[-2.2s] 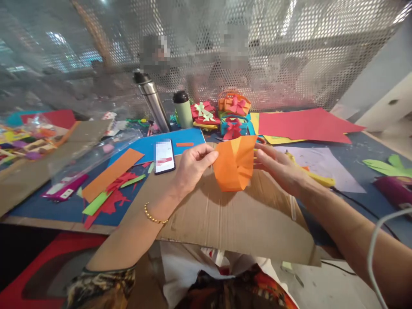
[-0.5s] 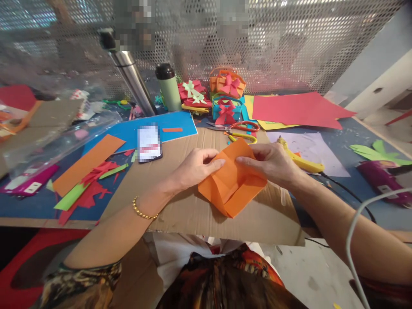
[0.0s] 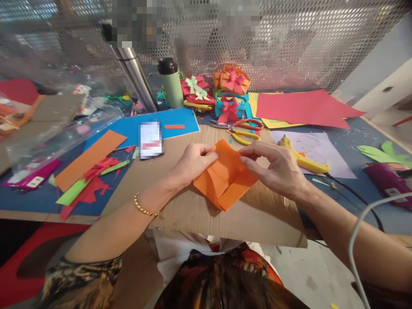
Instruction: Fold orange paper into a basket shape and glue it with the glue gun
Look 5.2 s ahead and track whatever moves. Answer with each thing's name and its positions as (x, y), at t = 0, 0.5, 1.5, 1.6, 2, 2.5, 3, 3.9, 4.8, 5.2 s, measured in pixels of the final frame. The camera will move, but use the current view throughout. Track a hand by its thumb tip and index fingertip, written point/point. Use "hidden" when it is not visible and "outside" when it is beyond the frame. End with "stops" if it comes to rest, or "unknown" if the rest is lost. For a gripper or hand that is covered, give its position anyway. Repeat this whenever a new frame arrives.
orange folded paper basket: (225, 176) (230, 175) (221, 179) (221, 180) (217, 183) (228, 197) (232, 192) (233, 196) (228, 199) (226, 201)
left hand: (220, 156)/(218, 163) (224, 155)/(217, 166) (213, 147)/(208, 160) (216, 146)/(210, 160) (222, 142)/(209, 162) (229, 172)/(235, 166) (232, 162)/(223, 168) (227, 165)/(227, 169) (223, 167)/(225, 173) (223, 170)/(227, 177)
right hand: (241, 158)/(237, 160) (235, 165)/(242, 165) (238, 162)/(232, 176) (237, 161)/(233, 179) (232, 168)/(224, 173) (231, 163)/(236, 171) (233, 164)/(240, 169) (233, 163)/(230, 166) (236, 166)/(230, 172) (237, 168)/(228, 175)

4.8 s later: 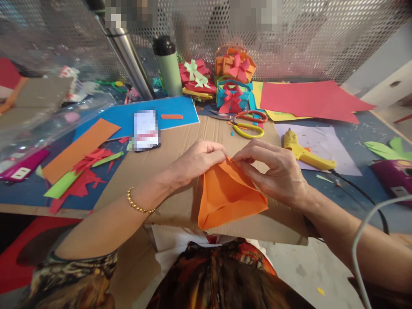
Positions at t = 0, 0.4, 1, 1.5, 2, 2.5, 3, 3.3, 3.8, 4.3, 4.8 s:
orange folded paper basket: (229, 195) (226, 197) (228, 199) (230, 197) (233, 197) (232, 202) (235, 178) (245, 163) (244, 161) (243, 163) (245, 164)
left hand: (224, 161)/(226, 167) (224, 164)/(228, 171) (223, 164)/(226, 173) (229, 160)/(220, 169) (229, 159)/(220, 170) (228, 162)/(215, 169) (219, 114)/(229, 142) (240, 152)/(233, 148) (228, 149)/(215, 135) (223, 145)/(215, 131) (221, 148)/(221, 128)
right hand: (238, 160)/(231, 167) (240, 162)/(229, 170) (243, 163)/(229, 171) (244, 159)/(233, 162) (235, 161)/(237, 170) (231, 162)/(242, 175) (241, 146)/(248, 158) (250, 132)/(256, 147) (249, 135)/(253, 148) stops

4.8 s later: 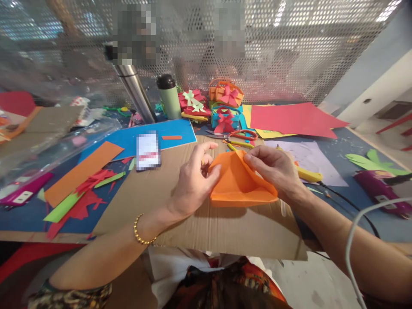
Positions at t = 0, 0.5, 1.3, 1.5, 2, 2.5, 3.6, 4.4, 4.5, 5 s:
orange folded paper basket: (239, 180) (235, 179) (229, 210) (229, 216) (229, 211) (230, 212) (234, 215) (231, 219) stops
left hand: (217, 167)/(216, 149) (216, 163)/(212, 148) (236, 168)/(228, 177) (233, 175)/(224, 184) (226, 174)/(223, 179) (226, 175)/(223, 180) (228, 175)/(219, 185) (226, 178)/(220, 186) stops
right hand: (239, 156)/(246, 164) (243, 158)/(240, 161) (236, 178)/(237, 182) (235, 183)/(236, 188) (235, 167)/(236, 179) (231, 174)/(236, 184) (230, 176)/(234, 184) (234, 183)/(230, 187) (233, 185)/(233, 190) (233, 186)/(235, 193)

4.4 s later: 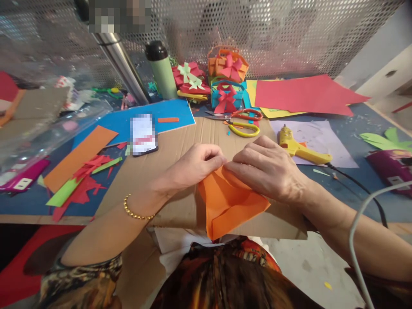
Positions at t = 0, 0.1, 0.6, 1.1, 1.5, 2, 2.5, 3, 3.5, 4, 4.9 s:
orange folded paper basket: (231, 202) (231, 202) (230, 202) (228, 198) (228, 201) (227, 201) (228, 201) (225, 202) (225, 204) (224, 204) (218, 197)
right hand: (235, 166)/(230, 171) (234, 167)/(234, 173) (234, 169)/(236, 177) (240, 150)/(236, 157) (231, 165)/(233, 169) (233, 164)/(234, 170) (234, 165)/(236, 170) (231, 158)/(242, 173) (228, 168)/(236, 174) (229, 164)/(240, 176) (228, 164)/(247, 180)

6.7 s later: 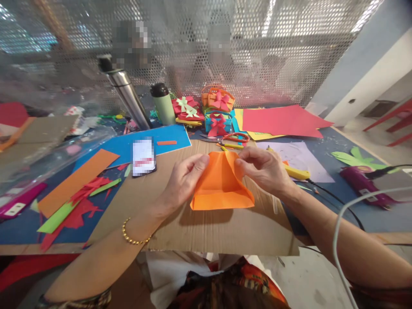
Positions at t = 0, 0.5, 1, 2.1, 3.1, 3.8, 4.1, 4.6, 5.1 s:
orange folded paper basket: (221, 182) (223, 182) (221, 186) (217, 194) (225, 208) (217, 190) (218, 194) (221, 197) (222, 200)
left hand: (216, 156)/(209, 173) (217, 161)/(208, 173) (212, 163)/(205, 177) (215, 170)/(200, 180) (229, 184)/(212, 192) (218, 169)/(214, 176) (225, 171)/(211, 186) (226, 175)/(215, 181) (225, 174)/(214, 184)
right hand: (236, 160)/(239, 167) (234, 162)/(237, 169) (232, 165)/(240, 178) (231, 161)/(237, 175) (232, 174)/(235, 182) (234, 172)/(226, 160) (237, 176)/(223, 165) (237, 176)/(225, 175) (230, 174)/(225, 171)

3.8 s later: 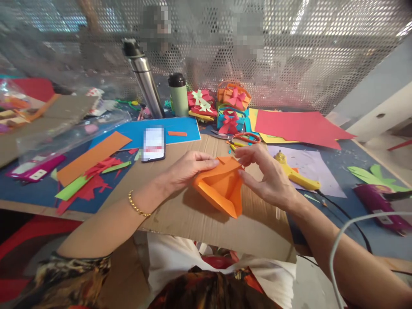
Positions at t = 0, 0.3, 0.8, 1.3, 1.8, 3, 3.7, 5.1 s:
orange folded paper basket: (221, 185) (222, 189) (224, 191) (226, 194) (227, 194) (227, 201) (225, 200) (221, 200)
left hand: (226, 164)/(220, 171) (232, 167)/(216, 179) (233, 170)/(221, 175) (232, 169)/(220, 178) (233, 168)/(220, 178) (234, 179)/(230, 179) (232, 175)/(225, 179) (232, 172)/(225, 173)
right hand: (241, 170)/(234, 156) (243, 174)/(231, 161) (243, 173)/(231, 171) (237, 171)/(232, 167) (236, 170)/(229, 164) (237, 170)/(234, 170) (236, 171)/(233, 175) (253, 169)/(241, 166)

